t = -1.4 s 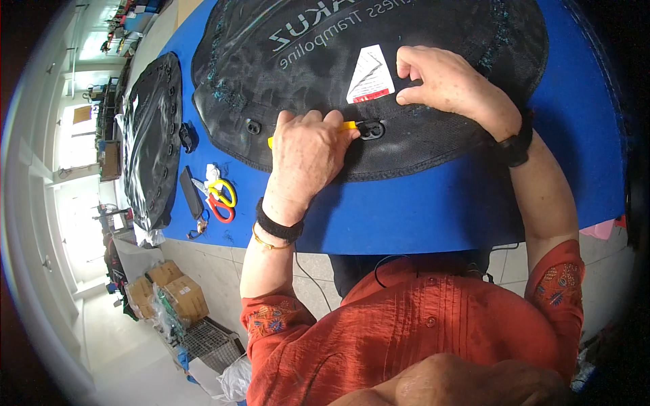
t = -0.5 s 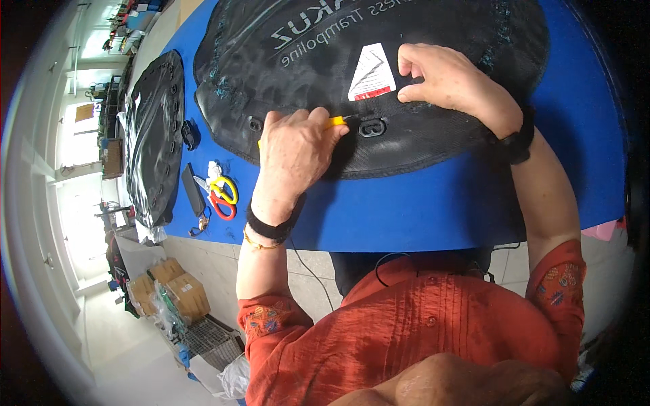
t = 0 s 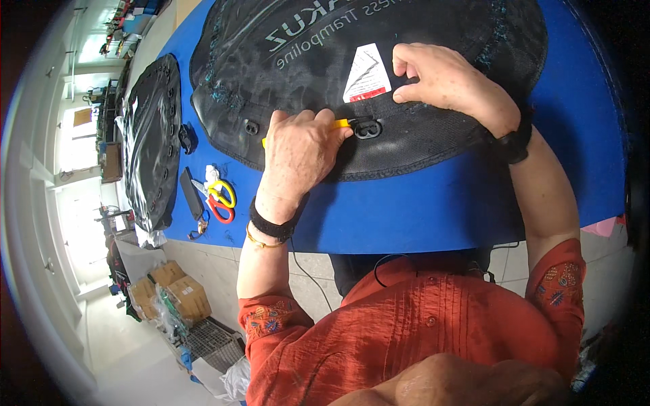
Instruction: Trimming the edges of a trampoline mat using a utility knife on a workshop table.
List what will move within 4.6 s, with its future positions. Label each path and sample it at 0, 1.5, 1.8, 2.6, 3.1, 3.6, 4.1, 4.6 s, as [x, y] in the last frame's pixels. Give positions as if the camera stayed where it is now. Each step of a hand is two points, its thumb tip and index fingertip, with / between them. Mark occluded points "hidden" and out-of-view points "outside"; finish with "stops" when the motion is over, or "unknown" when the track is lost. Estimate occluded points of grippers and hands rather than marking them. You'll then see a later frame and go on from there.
yellow utility knife: [310, 132] [302, 136] [296, 136] [290, 142] [305, 133] [301, 132] [281, 120] [324, 158]
left hand: [348, 131]/[324, 133] [340, 135]/[316, 138] [337, 135]/[312, 137] [326, 139]/[304, 144] [346, 132]/[321, 136] [340, 133]/[320, 133] [297, 134]/[289, 132] [301, 146]/[305, 137]

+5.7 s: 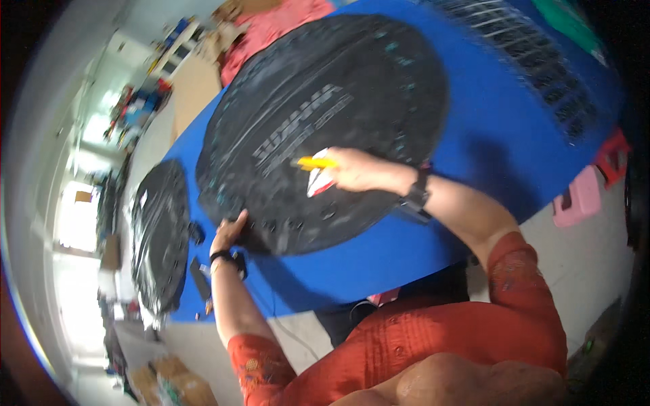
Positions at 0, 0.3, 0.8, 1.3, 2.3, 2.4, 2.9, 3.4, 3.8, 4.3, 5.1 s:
yellow utility knife: [318, 163] [323, 164] [318, 165] [318, 167] [324, 169] [331, 173] [340, 183] [337, 182] [343, 185] [343, 179] [336, 188]
left hand: [252, 216]/[243, 212] [243, 224]/[226, 218] [251, 226]/[222, 225] [246, 228]/[230, 225] [263, 237]/[226, 232] unknown
right hand: [329, 171]/[323, 173] [315, 183]/[317, 177] [317, 184]/[318, 176] [331, 183]/[320, 175] [336, 171]/[325, 169] [339, 175]/[324, 171] [346, 190]/[332, 182] [344, 187]/[332, 181] [350, 190]/[337, 183] [351, 183]/[338, 177] [343, 193]/[330, 188]

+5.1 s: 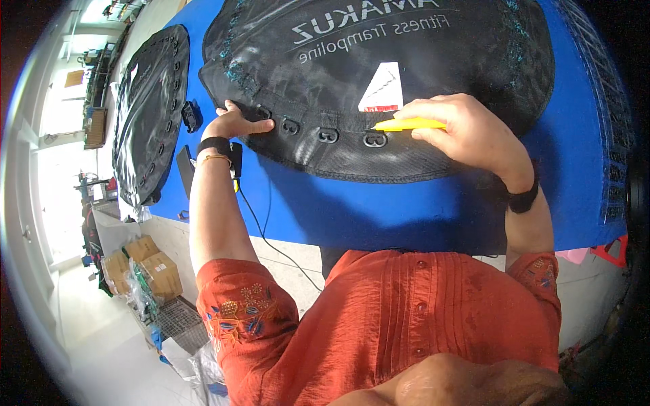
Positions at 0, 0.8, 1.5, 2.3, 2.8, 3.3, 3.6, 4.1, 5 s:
yellow utility knife: [411, 124] [416, 130] [421, 129] [430, 127] [416, 127] [409, 128] [408, 127] [410, 127] [423, 127]
right hand: [417, 136]/[402, 119] [424, 140]/[413, 122] [431, 137]/[426, 122] [436, 136]/[431, 122] [423, 137]/[408, 120] [418, 139]/[405, 123] [414, 139]/[400, 122] [419, 138]/[406, 121] [430, 135]/[427, 121]

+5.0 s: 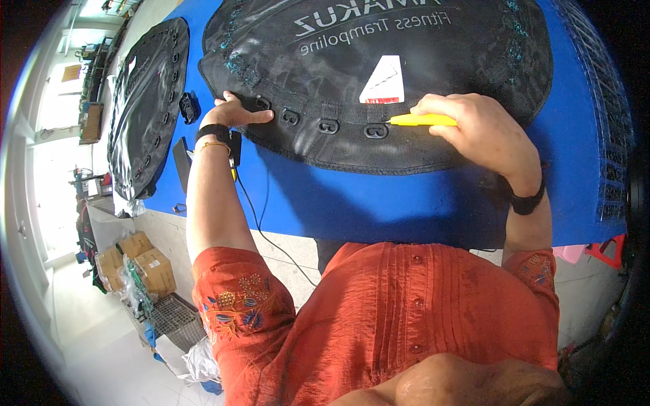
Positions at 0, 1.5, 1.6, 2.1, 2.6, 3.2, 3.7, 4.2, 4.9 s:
yellow utility knife: [425, 120] [411, 118] [411, 118] [410, 117] [412, 115] [420, 117] [424, 117] stops
right hand: [431, 128]/[429, 114] [418, 128]/[405, 111] [417, 128]/[404, 110] [417, 126]/[406, 111] [418, 126]/[406, 110] [427, 127]/[419, 112] [436, 128]/[427, 113] stops

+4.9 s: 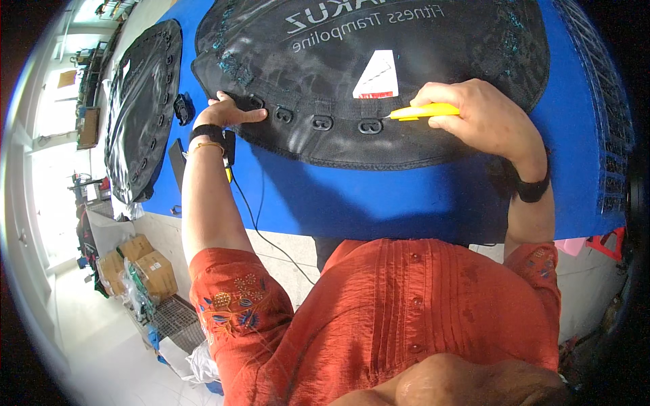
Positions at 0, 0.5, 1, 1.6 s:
yellow utility knife: [425, 112] [417, 110] [405, 111] [408, 108]
right hand: [433, 122]/[424, 107] [425, 121]/[415, 105] [413, 123]/[399, 105] [414, 122]/[400, 104]

